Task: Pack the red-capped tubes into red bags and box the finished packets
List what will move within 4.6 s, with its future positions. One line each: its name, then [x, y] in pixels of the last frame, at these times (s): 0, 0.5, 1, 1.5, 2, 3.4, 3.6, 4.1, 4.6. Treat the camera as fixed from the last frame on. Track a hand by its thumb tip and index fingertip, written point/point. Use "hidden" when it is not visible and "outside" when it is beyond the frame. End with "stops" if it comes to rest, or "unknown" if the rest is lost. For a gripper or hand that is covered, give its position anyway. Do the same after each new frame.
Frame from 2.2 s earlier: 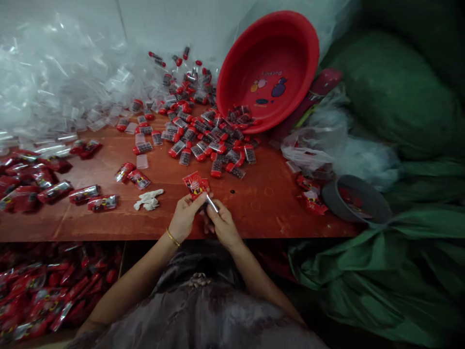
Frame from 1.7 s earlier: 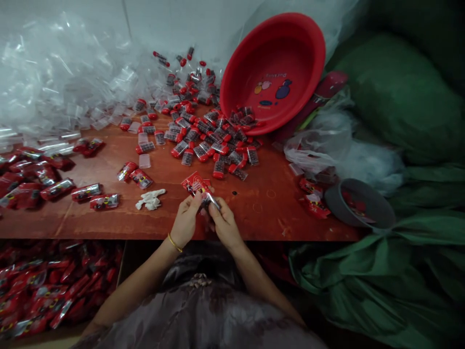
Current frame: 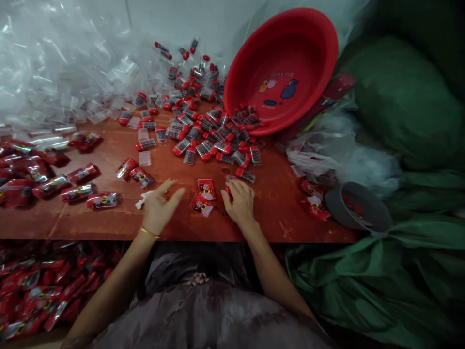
red printed bag: [202, 205] [206, 205] [206, 202] [207, 198] [207, 202] [205, 193] [201, 191] [198, 190] [191, 190]
red-capped tube: [231, 182] [233, 191] [233, 191] [232, 192] [230, 195] [220, 212] [216, 211] [214, 206] [208, 208]
left hand: [181, 189]/[176, 182] [201, 202]/[200, 204] [213, 204]/[209, 203] [206, 192]/[202, 197] [205, 195]/[202, 199] [215, 201]/[215, 205] [214, 200]/[216, 208] [217, 197]/[214, 199] [212, 196]/[212, 194]
right hand: [222, 191]/[224, 185] [208, 207]/[212, 195] [213, 205]/[208, 211] [242, 192]/[227, 182] [232, 202]/[232, 193] [218, 218]/[221, 207] [213, 217]/[216, 205] [205, 211]/[211, 197] [198, 212]/[205, 193]

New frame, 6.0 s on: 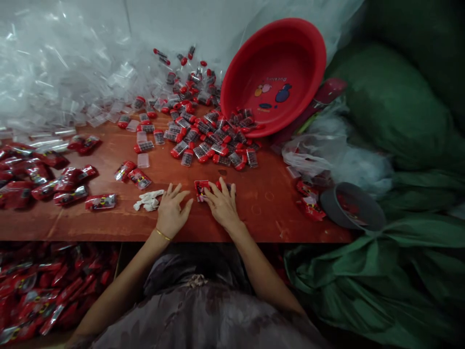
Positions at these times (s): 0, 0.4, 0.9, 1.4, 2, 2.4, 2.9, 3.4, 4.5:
red printed bag: [203, 191] [206, 190] [205, 190] [202, 188] [201, 188] [202, 192] [202, 198] [198, 200] [191, 189]
red-capped tube: [233, 181] [229, 188] [229, 188] [229, 188] [226, 188] [226, 208] [216, 215] [211, 213] [206, 209]
left hand: [189, 200]/[189, 193] [202, 193]/[203, 192] [206, 188]/[204, 194] [199, 188]/[196, 179] [200, 185]/[192, 193] [202, 187]/[195, 195] [209, 198]/[203, 204] [212, 203]/[206, 204] [208, 191]/[208, 195]
right hand: [205, 197]/[202, 189] [206, 201]/[202, 190] [211, 192]/[206, 204] [212, 188]/[210, 199] [225, 193]/[227, 179] [234, 203]/[224, 203] [224, 208]/[215, 212] [220, 209]/[213, 207] [206, 214]/[207, 215]

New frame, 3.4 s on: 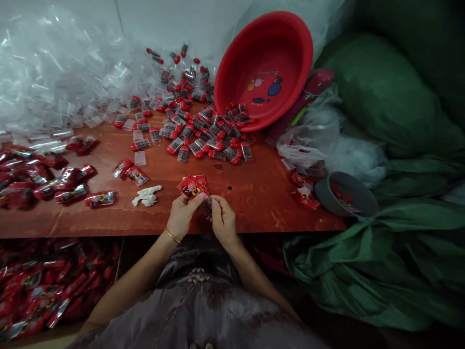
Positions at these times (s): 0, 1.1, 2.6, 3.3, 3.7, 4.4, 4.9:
red printed bag: [190, 189] [186, 180] [197, 186] [212, 202] [213, 206] stops
left hand: [206, 194]/[202, 196] [202, 183]/[203, 188] [210, 194]/[212, 194] [211, 209]/[211, 200] [211, 212]/[214, 205] [213, 214]/[214, 203] [208, 212]/[211, 203]
right hand: [215, 201]/[208, 199] [202, 206]/[203, 207] [209, 203]/[206, 202] [220, 208]/[215, 205] [221, 209]/[216, 208] [220, 210]/[216, 209] [210, 215]/[208, 202]

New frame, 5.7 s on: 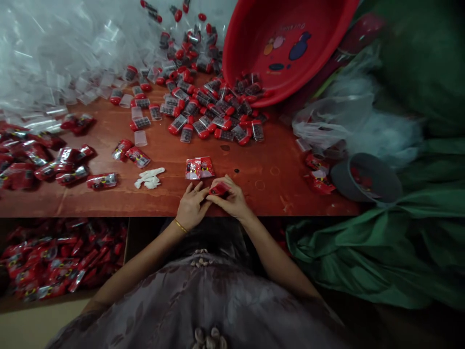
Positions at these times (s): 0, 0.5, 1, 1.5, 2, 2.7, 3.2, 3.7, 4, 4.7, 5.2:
red printed bag: [218, 190] [222, 196] [222, 195] [222, 184] [197, 169] [214, 192] [216, 190] [203, 183] [201, 183] [202, 184] [199, 181]
red-capped tube: hidden hidden hidden [224, 193] [215, 196] [240, 176] [243, 176] [243, 174] [243, 179] [229, 195] [227, 197]
left hand: [210, 199]/[212, 190] [220, 200]/[225, 189] [218, 199]/[220, 191] [222, 190]/[220, 189] [203, 164]/[201, 173] [213, 191]/[207, 197] [221, 194]/[216, 190] [205, 178]/[202, 185] [204, 178]/[205, 188] [210, 181]/[209, 187] [209, 182]/[207, 184]
right hand: [207, 195]/[211, 191] [211, 199]/[212, 194] [228, 199]/[222, 194] [213, 203]/[212, 198] [211, 202]/[210, 200] [230, 177]/[239, 172] [227, 188]/[223, 190] [244, 178]/[240, 162] [241, 182]/[242, 176] [225, 198]/[230, 195] [222, 199]/[225, 198]

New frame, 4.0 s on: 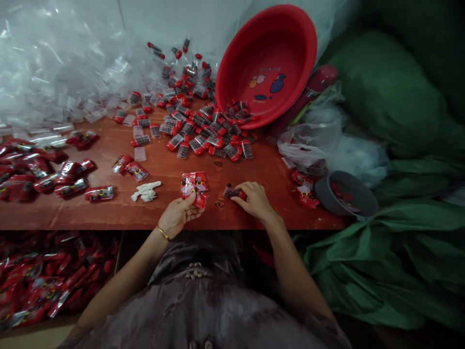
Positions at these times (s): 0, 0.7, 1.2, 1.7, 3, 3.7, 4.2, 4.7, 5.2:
red printed bag: [195, 197] [195, 197] [193, 195] [198, 194] [157, 201] [79, 181] stops
red-capped tube: [235, 194] [221, 208] [218, 210] [221, 208] [171, 206] hidden hidden hidden hidden
red printed bag: [188, 180] [188, 180] [188, 180] [188, 180] [188, 180] [188, 180] [188, 183] [192, 186] [198, 182]
red-capped tube: [217, 151] [217, 151] [217, 151] [217, 151] [217, 151] [216, 156] [227, 186] stops
left hand: [198, 192]/[198, 202] [203, 195]/[202, 201] [203, 196]/[201, 198] [207, 201]/[206, 199] [168, 204]/[168, 205] [132, 189]/[131, 184] [162, 192]/[159, 184] [196, 184]/[195, 190] [202, 186]/[202, 189]
right hand: [233, 197]/[234, 191] [217, 212]/[222, 209] [215, 212]/[217, 212] [216, 212]/[216, 209] [178, 215]/[175, 205] [219, 163]/[213, 155] [189, 186]/[198, 187] [198, 186]/[194, 187] [204, 189]/[203, 199]

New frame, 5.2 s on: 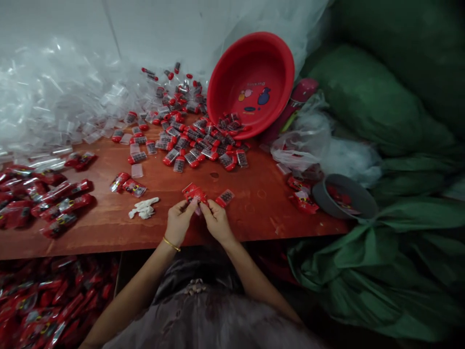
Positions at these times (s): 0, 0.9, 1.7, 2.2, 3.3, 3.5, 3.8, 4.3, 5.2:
red printed bag: [195, 197] [192, 204] [201, 209] [200, 207] [187, 206] [156, 195] [77, 225] stops
red-capped tube: [225, 199] [225, 202] [218, 228] [214, 223] [194, 213] hidden hidden hidden hidden
red printed bag: [189, 190] [189, 190] [189, 190] [189, 190] [189, 190] [189, 190] [189, 190] [195, 195] [197, 196]
red-capped tube: [227, 161] [227, 161] [227, 161] [227, 161] [227, 161] [227, 161] [226, 164] [227, 201] [232, 200]
left hand: [199, 200]/[200, 203] [192, 200]/[191, 206] [204, 209]/[199, 215] [209, 216]/[205, 213] [199, 210]/[197, 214] [170, 198]/[170, 202] [73, 206]/[95, 200] [198, 197]/[199, 192] [203, 200]/[202, 202]
right hand: [202, 203]/[202, 213] [229, 205]/[222, 192] [227, 232]/[224, 226] [220, 223]/[218, 218] [199, 217]/[200, 214] [194, 190]/[197, 188] [221, 165]/[224, 157] [225, 211]/[225, 198] [206, 195]/[203, 206]

